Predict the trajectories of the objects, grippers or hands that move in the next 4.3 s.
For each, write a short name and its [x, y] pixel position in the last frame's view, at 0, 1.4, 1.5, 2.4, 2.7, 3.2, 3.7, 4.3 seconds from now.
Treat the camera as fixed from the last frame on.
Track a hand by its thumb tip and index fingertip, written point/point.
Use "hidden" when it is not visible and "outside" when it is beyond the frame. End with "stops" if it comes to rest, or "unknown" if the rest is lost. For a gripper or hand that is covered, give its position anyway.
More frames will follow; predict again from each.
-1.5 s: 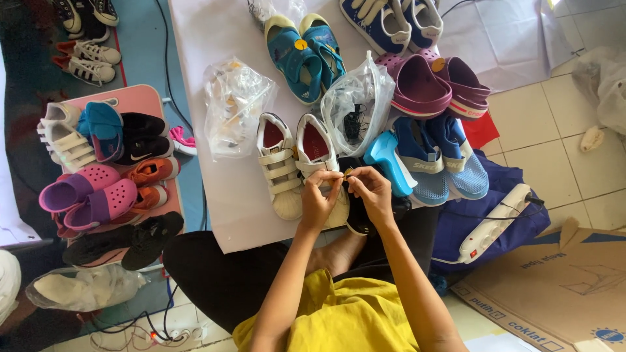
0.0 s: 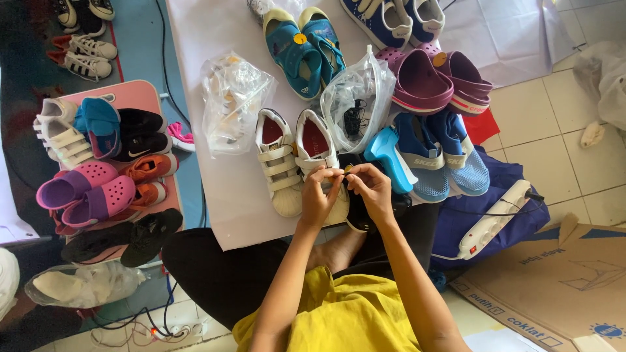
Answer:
round yellow tag: [347, 171] [344, 174] hidden hidden hidden hidden [344, 175] [327, 151]
left hand: [344, 175]/[333, 171] [345, 174]/[334, 171] [343, 174]/[333, 171] [342, 173]/[334, 170] [343, 174]/[335, 172] [343, 175]/[344, 170] [342, 172]/[342, 168] [320, 147]/[311, 137]

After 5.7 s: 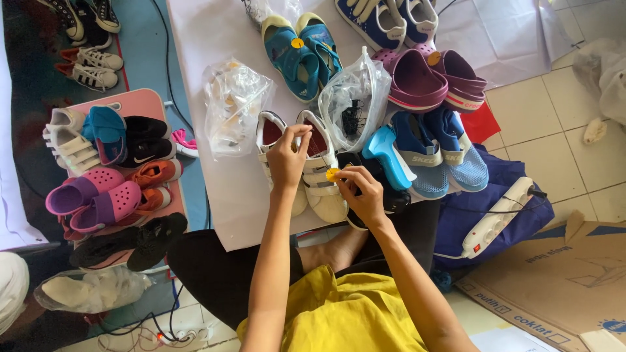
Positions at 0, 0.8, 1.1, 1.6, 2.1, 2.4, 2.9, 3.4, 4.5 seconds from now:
left hand: [309, 132]/[308, 128] [313, 136]/[314, 131] [310, 139]/[311, 136] [302, 140]/[308, 138] [302, 140]/[307, 138] [302, 140]/[308, 138] [304, 139]/[308, 138] [306, 142]/[307, 138] [309, 145]/[309, 136]

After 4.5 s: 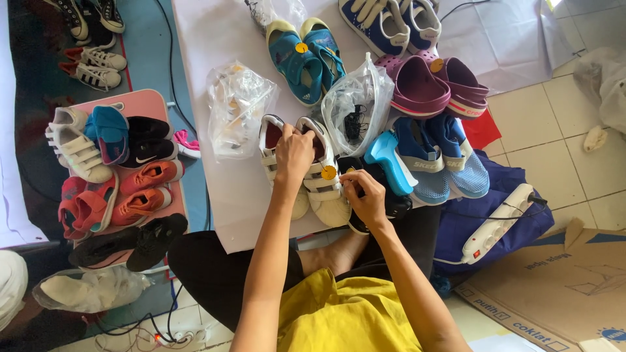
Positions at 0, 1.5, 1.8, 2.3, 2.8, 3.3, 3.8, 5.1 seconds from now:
round yellow tag: [329, 172] [324, 174] [323, 177] [320, 180] [320, 182] [319, 181] [320, 182] [325, 188]
left hand: [311, 148]/[311, 139] [307, 144]/[313, 151] [313, 150]/[313, 155] [307, 149]/[310, 159] [306, 151]/[310, 160] [306, 150]/[311, 159] [307, 151]/[311, 159] [308, 161]/[311, 160]
right hand: [347, 179]/[340, 180] [348, 178]/[342, 179] [348, 179]/[341, 180] [346, 179]/[340, 179] [338, 184]/[325, 178] [336, 185]/[327, 179] [332, 182]/[328, 181] [336, 187]/[333, 188]

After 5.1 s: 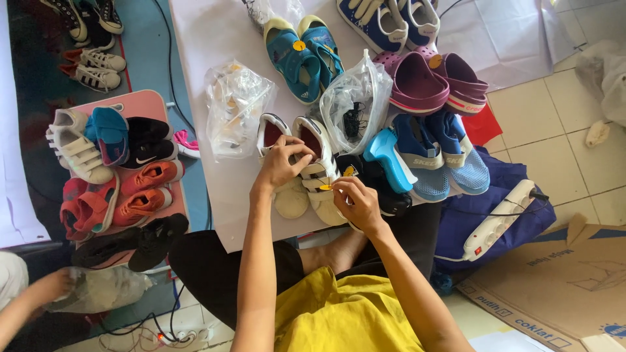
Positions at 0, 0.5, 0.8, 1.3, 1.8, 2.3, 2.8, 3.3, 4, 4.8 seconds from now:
white velcro sneaker: [320, 173] [320, 173] [320, 173] [320, 173] [320, 173] [318, 171] [317, 172] [317, 173] [315, 177] [232, 211]
round yellow tag: [325, 187] [323, 183] [323, 183] [322, 185] [322, 185] [325, 188] [321, 182] [319, 182] [321, 189] [236, 225]
left hand: [307, 159]/[310, 159] [304, 135]/[302, 141] [309, 139]/[303, 144] [299, 133]/[307, 138] [316, 163]/[316, 158] [323, 179]/[313, 159] [324, 175]/[298, 152] [317, 179]/[297, 164] [327, 178]/[313, 172] [237, 216]/[223, 212]
right hand: [336, 186]/[332, 186] [335, 185]/[329, 186] [334, 185]/[329, 186] [337, 185]/[328, 184] [338, 185]/[327, 184] [338, 183]/[328, 183] [338, 182]/[328, 183] [340, 181]/[331, 181] [402, 293]/[366, 289] outside

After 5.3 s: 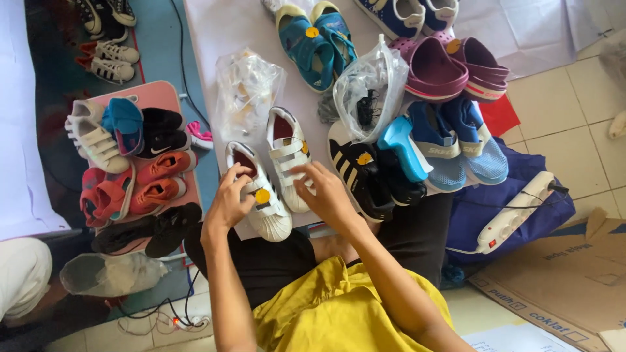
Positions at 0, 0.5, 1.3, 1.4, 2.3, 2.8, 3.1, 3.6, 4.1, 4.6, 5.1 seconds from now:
white velcro sneaker: [258, 192] [254, 188] [251, 186] [251, 188] [253, 183] [256, 183] [257, 187] [256, 184] [251, 157] [243, 117] [236, 78]
white velcro sneaker: [291, 159] [288, 164] [286, 165] [286, 165] [286, 165] [286, 165] [286, 165] [286, 165] [286, 152] [281, 113] [275, 78]
round yellow tag: [262, 197] hidden hidden hidden hidden hidden [265, 193] [263, 191] [261, 167] [253, 123] [245, 84]
clear plastic bag of yellow tags: [247, 96] [247, 96] [265, 95] [280, 103] [406, 133] [358, 150] [355, 150] stops
left hand: [253, 198]/[252, 189] [294, 178]/[274, 156] [291, 175]/[273, 162] [294, 175]/[275, 164] [295, 174]/[279, 172] [295, 175]/[278, 167] [309, 228]/[269, 211] [316, 220]/[276, 200] [315, 202]/[283, 177] [307, 163]/[275, 136] [302, 126]/[267, 99]
right hand: [297, 183]/[291, 172] [272, 135]/[271, 106] [308, 74]/[305, 66] [343, 92]/[338, 86] [481, 142]/[475, 137] [420, 167]/[425, 161] [423, 167]/[425, 161] [422, 166]/[425, 160] [421, 163]/[423, 159] stops

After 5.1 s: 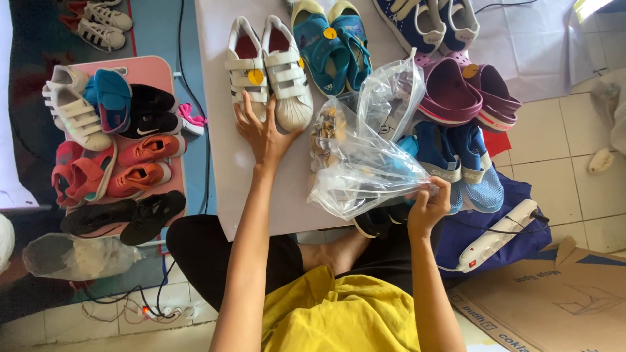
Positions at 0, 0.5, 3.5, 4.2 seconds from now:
white velcro sneaker: [247, 70] [249, 24] stops
white velcro sneaker: [287, 74] [286, 25] stops
round yellow tag: [255, 76] [248, 50] stops
clear plastic bag of yellow tags: [359, 163] [355, 160] [354, 47] [354, 47]
pair of navy sneakers with cream straps: [429, 22] [429, 22] [421, 3] [425, 5]
left hand: [308, 128]/[275, 95] [293, 110]/[266, 76] [139, 318]/[155, 303] [206, 234]/[216, 214]
right hand: [426, 185]/[427, 178] [420, 184]/[421, 176] [432, 47]/[442, 34] [422, 48]/[432, 30]

